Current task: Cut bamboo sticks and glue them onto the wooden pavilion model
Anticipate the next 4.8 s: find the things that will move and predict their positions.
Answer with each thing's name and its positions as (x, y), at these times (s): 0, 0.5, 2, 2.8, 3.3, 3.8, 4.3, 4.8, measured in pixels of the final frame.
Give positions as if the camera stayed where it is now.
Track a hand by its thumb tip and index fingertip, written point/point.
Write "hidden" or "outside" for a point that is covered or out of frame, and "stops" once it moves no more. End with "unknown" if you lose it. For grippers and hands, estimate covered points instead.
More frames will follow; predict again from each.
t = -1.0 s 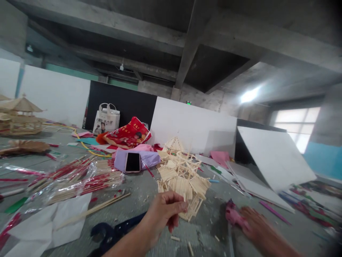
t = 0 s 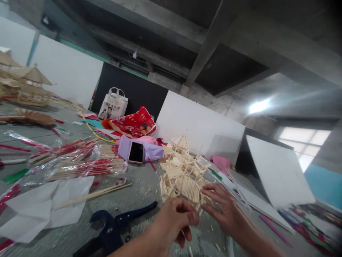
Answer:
left hand: (202, 214)/(196, 216) (209, 233)/(198, 226) (208, 239)/(199, 232) (204, 235)/(199, 233) (206, 238)/(200, 235) (204, 237)/(200, 236) (204, 239)/(200, 236) (203, 239)/(202, 237)
right hand: (203, 205)/(199, 193) (200, 203)/(196, 192) (200, 202)/(198, 194) (199, 200)/(198, 190) (199, 202)/(200, 195) (200, 201)/(199, 195) (201, 201)/(203, 199) (203, 203)/(200, 201)

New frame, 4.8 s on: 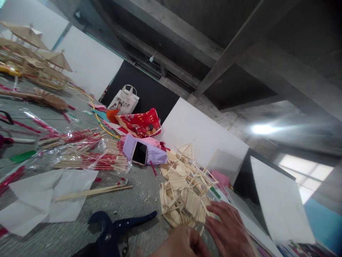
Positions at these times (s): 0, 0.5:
left hand: outside (213, 241)/(206, 253)
right hand: (209, 224)/(207, 222) (219, 242)/(212, 236)

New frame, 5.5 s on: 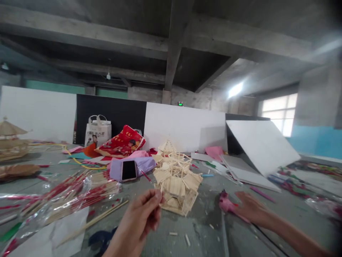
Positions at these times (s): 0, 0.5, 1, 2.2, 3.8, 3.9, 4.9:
pink hot glue gun: (230, 206) (229, 206) (230, 192) (202, 188) (224, 207) hidden hidden
short bamboo stick piece: hidden hidden hidden hidden hidden (173, 202) (182, 200)
left hand: (165, 193)/(163, 199) (167, 178)/(164, 183) (162, 187)/(161, 194) (163, 190)/(162, 195) (171, 198)/(169, 202) (175, 202)/(172, 204) (180, 204)/(180, 209)
right hand: (236, 201)/(235, 203) (236, 213)/(234, 213) (228, 196)/(232, 219) (198, 194)/(215, 211) (227, 212)/(229, 211) unknown

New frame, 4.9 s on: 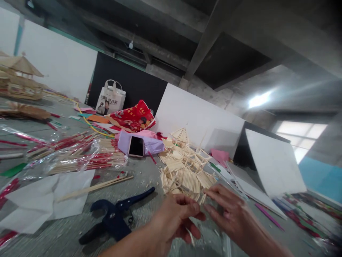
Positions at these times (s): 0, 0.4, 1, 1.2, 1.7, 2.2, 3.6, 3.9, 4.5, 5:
short bamboo stick piece: (203, 200) (199, 209) hidden hidden hidden hidden hidden hidden hidden hidden
left hand: (204, 205)/(199, 209) (201, 207)/(203, 214) (201, 206)/(198, 215) (199, 204)/(195, 213) (199, 208)/(195, 213) (199, 210)/(195, 214) (199, 212)/(195, 214) (199, 211)/(196, 214) (199, 210)/(195, 213) (194, 203)/(190, 207)
right hand: (209, 208)/(202, 196) (204, 219)/(195, 201) (208, 196)/(203, 188) (205, 190)/(201, 187) (203, 192)/(198, 189) (204, 194)/(199, 187) (203, 192)/(200, 190) (203, 192)/(200, 191) (215, 191)/(210, 182) (206, 242)/(200, 242)

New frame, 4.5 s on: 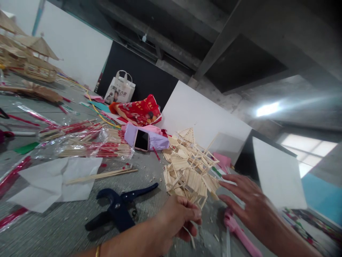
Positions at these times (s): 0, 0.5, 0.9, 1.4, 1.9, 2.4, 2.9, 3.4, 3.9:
short bamboo stick piece: (193, 241) (193, 241) (195, 238) (211, 195) hidden hidden hidden hidden hidden
left hand: (207, 213)/(200, 215) (201, 205)/(196, 209) (201, 204)/(194, 206) (203, 209)/(197, 212) (201, 210)/(198, 214) (201, 211)/(199, 215) (207, 214)/(206, 222) (211, 225)/(202, 223) (192, 220)/(190, 218)
right hand: (223, 196)/(218, 185) (208, 245)/(201, 244) (203, 245)/(195, 243) (216, 196)/(210, 194) (211, 193)/(206, 192) (210, 194)/(205, 191) (211, 217)/(205, 208) (243, 228)/(239, 221) (237, 231)/(232, 229)

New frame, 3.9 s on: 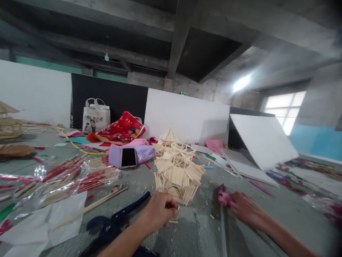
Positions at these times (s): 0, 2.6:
pink hot glue gun: (227, 200) (235, 193)
left hand: (179, 212)/(178, 211) (179, 204)/(176, 201)

